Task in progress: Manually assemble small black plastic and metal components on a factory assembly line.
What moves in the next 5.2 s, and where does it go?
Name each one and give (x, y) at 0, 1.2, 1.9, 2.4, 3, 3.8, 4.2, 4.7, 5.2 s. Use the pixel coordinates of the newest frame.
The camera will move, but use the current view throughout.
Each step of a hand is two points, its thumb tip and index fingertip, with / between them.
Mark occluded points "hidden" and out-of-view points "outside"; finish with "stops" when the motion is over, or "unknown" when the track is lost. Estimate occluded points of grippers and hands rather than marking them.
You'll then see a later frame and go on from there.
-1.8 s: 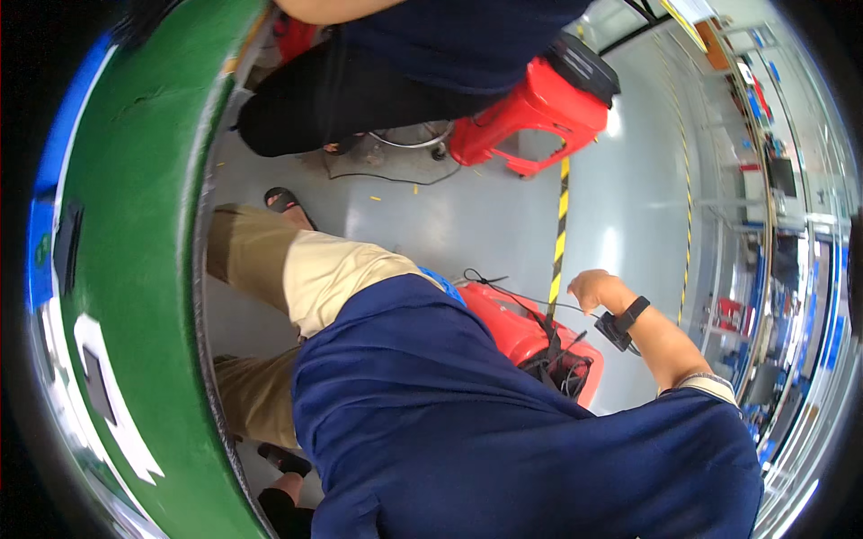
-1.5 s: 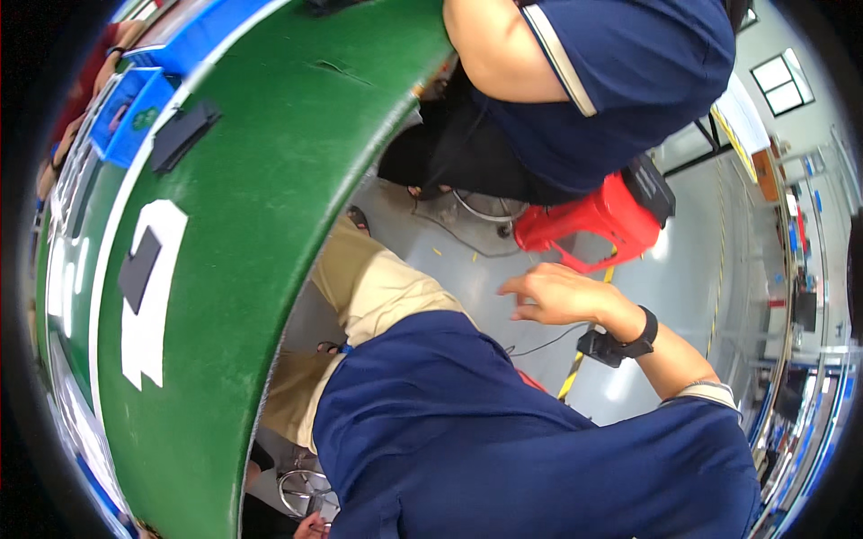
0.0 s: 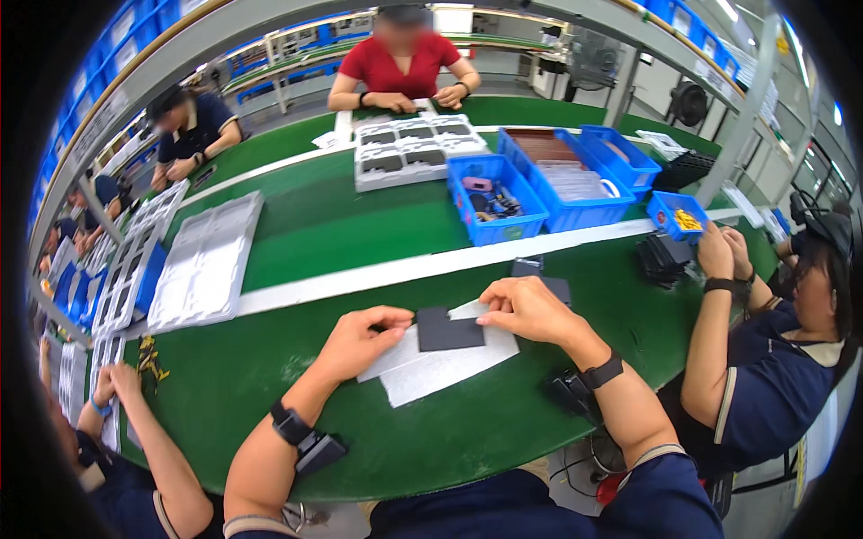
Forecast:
tall stack of black components: (663, 259) (651, 257) (616, 255) (588, 262) (582, 257) (591, 262) stops
left hand: (402, 337)/(410, 319) (433, 355)/(432, 311) (417, 337)/(426, 301) (411, 336)/(422, 301) (416, 341)/(421, 302) (427, 348)/(433, 310) (437, 354)/(441, 313) (430, 355)/(432, 311) (434, 353)/(438, 300)
right hand: (487, 320)/(492, 299) (677, 243)/(675, 253) (633, 228)/(620, 238) (615, 231)/(594, 249) (620, 230)/(605, 241) (767, 343)/(819, 185) (732, 293)/(759, 118) (691, 265)/(691, 86) (562, 294)/(567, 251)

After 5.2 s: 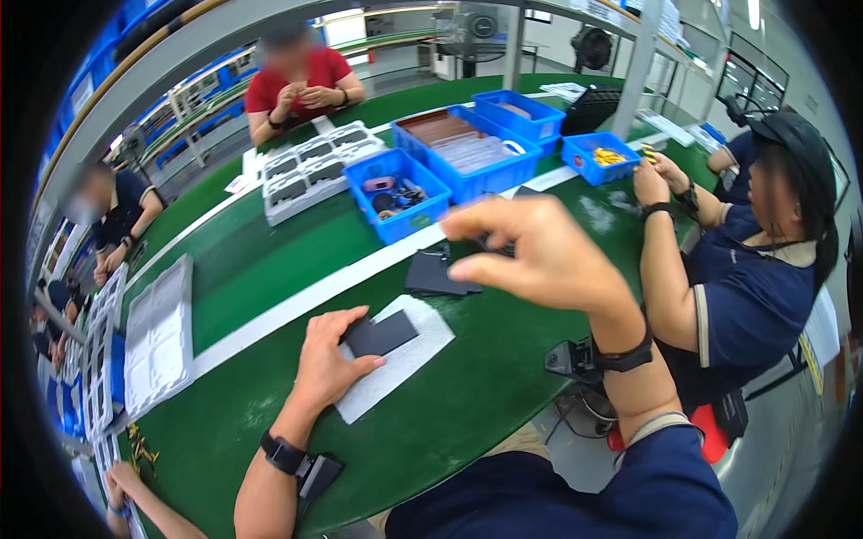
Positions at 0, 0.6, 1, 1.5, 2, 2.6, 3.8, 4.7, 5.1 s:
black L-shaped flat component: (382, 334) (361, 351) (370, 353) (340, 356) (327, 355) (323, 362) (323, 359) (349, 362) (364, 363)
small pile of black components: (437, 274) (412, 270) (409, 277) (404, 286) (412, 286) (424, 283) stops
left hand: (377, 364)/(363, 312) (310, 354)/(301, 313) (331, 362)/(324, 334) (344, 377)/(334, 351) (344, 350)/(344, 339) (352, 350)/(353, 342) (350, 354)/(344, 344) (317, 354)/(307, 339) (323, 365)/(316, 349)
right hand: (458, 271)/(453, 225) (425, 295)/(410, 262) (401, 300)/(380, 273) (436, 304)/(404, 273) (403, 304)/(390, 274) (367, 353)/(363, 340) (363, 357)/(361, 337) (331, 349)/(330, 348) (335, 353)/(334, 351)

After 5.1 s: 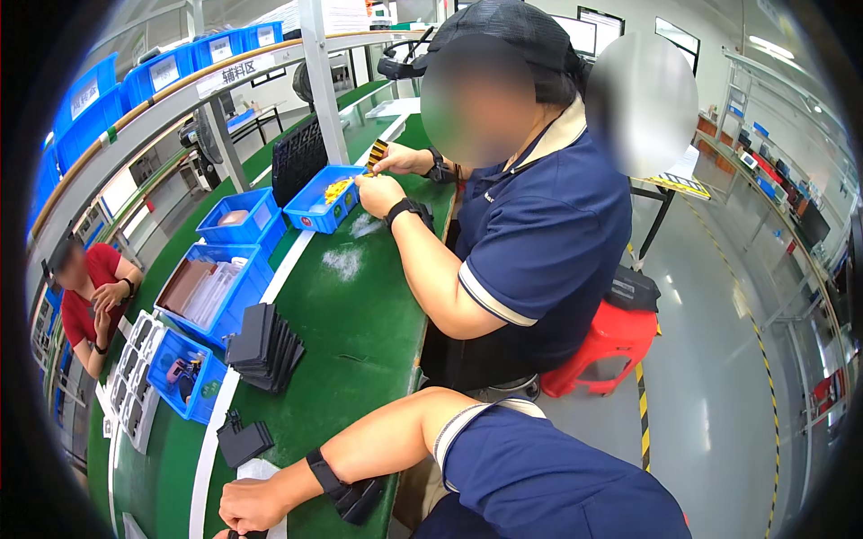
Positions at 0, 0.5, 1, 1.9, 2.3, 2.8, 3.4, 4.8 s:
black L-shaped flat component: (245, 534) (236, 528) outside outside stops
small pile of black components: (243, 441) (243, 441) (240, 441) (225, 455) (234, 508) (224, 511) (224, 511) (230, 507)
left hand: outside/(232, 532) (254, 530)/(224, 513) outside outside outside (250, 529)/(240, 511) (305, 476)/(287, 447) outside/(229, 522)
right hand: (242, 528)/(241, 526) (206, 407)/(208, 394) (272, 442)/(240, 419) (260, 435)/(226, 434) (267, 482)/(235, 482) (206, 474)/(192, 456) (161, 465)/(166, 464) (251, 508)/(240, 490)

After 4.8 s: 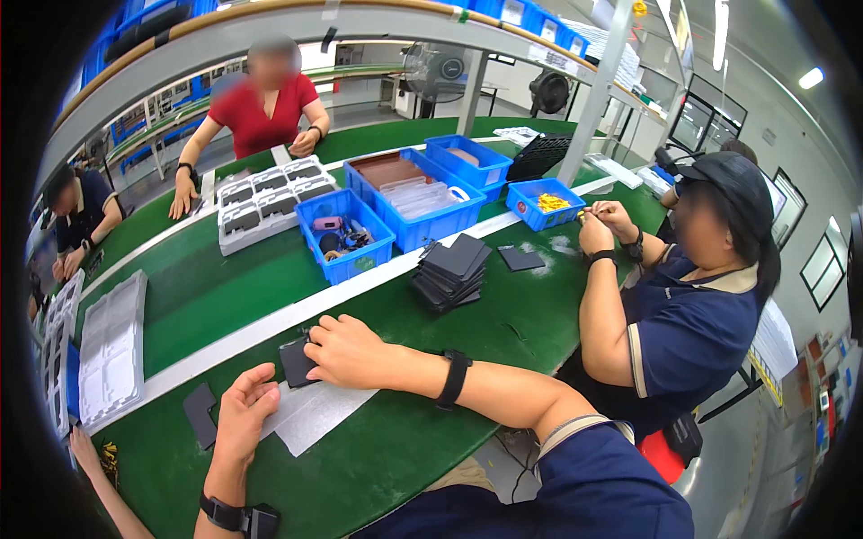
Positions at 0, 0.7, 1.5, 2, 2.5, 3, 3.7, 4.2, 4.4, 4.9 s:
black L-shaped flat component: (299, 362) (313, 356) (304, 371) (322, 387) (321, 395) (320, 396) (326, 389) stops
left hand: (280, 396)/(272, 368) (291, 390)/(288, 368) (287, 386)/(280, 365) (302, 388)/(303, 378) (302, 390)/(301, 385) (311, 404)/(314, 394) (305, 389)/(309, 379) (302, 380)/(307, 371) stops
right hand: (311, 375)/(319, 354) (351, 367)/(312, 347) (341, 382)/(317, 369) (319, 378)/(314, 367) (327, 381)/(315, 372) (328, 391)/(311, 365) (354, 388)/(340, 363) (384, 255)/(385, 248) (337, 317)/(339, 318) (333, 340)/(332, 344)

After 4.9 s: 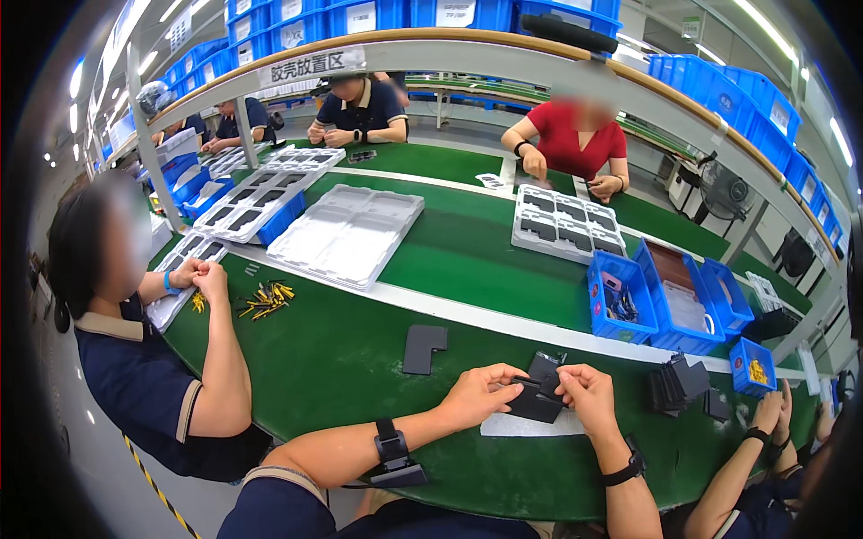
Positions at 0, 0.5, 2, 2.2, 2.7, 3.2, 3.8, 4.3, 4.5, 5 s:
left hand: (522, 387)/(527, 379) (519, 387)/(522, 381) (516, 388)/(518, 382) (516, 388)/(520, 383) (511, 385)/(517, 379) (510, 381)/(510, 382) (511, 389)/(512, 387) (518, 395)/(517, 394) (522, 392)/(520, 393) (523, 389)/(522, 389)
right hand: (564, 372)/(558, 374) (554, 377)/(551, 375) (537, 389)/(537, 383) (539, 390)/(538, 384) (541, 391)/(535, 382) (539, 384)/(536, 372) (531, 394)/(533, 389) (536, 396)/(542, 398) (536, 396)/(539, 390) (533, 395)/(535, 390)

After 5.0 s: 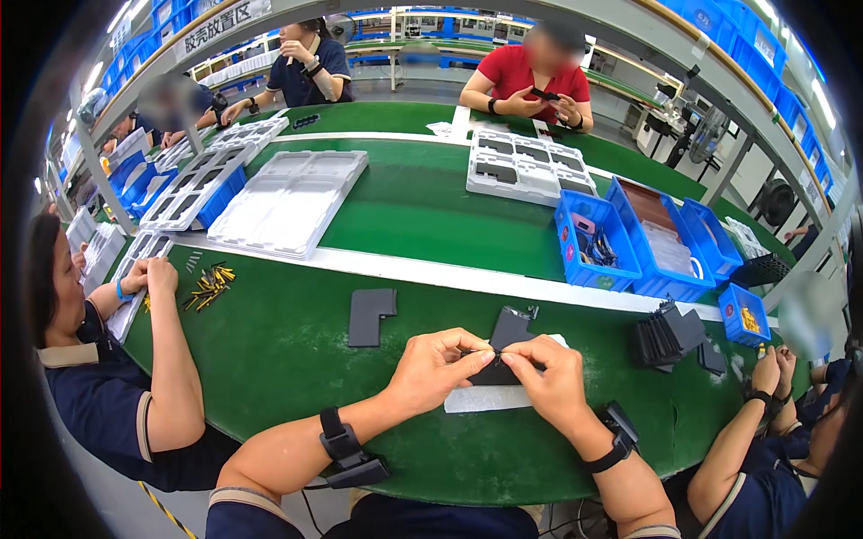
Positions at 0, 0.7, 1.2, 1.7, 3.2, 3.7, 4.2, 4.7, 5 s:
black L-shaped flat component: (495, 369) (483, 365) (489, 361) (414, 336) (369, 316) stops
black L-shaped flat component: hidden hidden hidden (518, 336) (479, 355) (502, 370) (493, 370) (499, 373) (502, 374)
left hand: (491, 354)/(491, 354) (491, 356)/(488, 352) (488, 359)/(490, 347) (428, 300)/(423, 283) (475, 345)/(475, 332) (488, 361)/(485, 354) stops
right hand: (504, 360)/(506, 354) (503, 363)/(502, 351) (508, 359)/(511, 354) (525, 350)/(531, 330) (501, 379)/(504, 362) (520, 352)/(522, 340) (516, 361)/(509, 353) (515, 360)/(515, 355) (513, 359)/(517, 358)

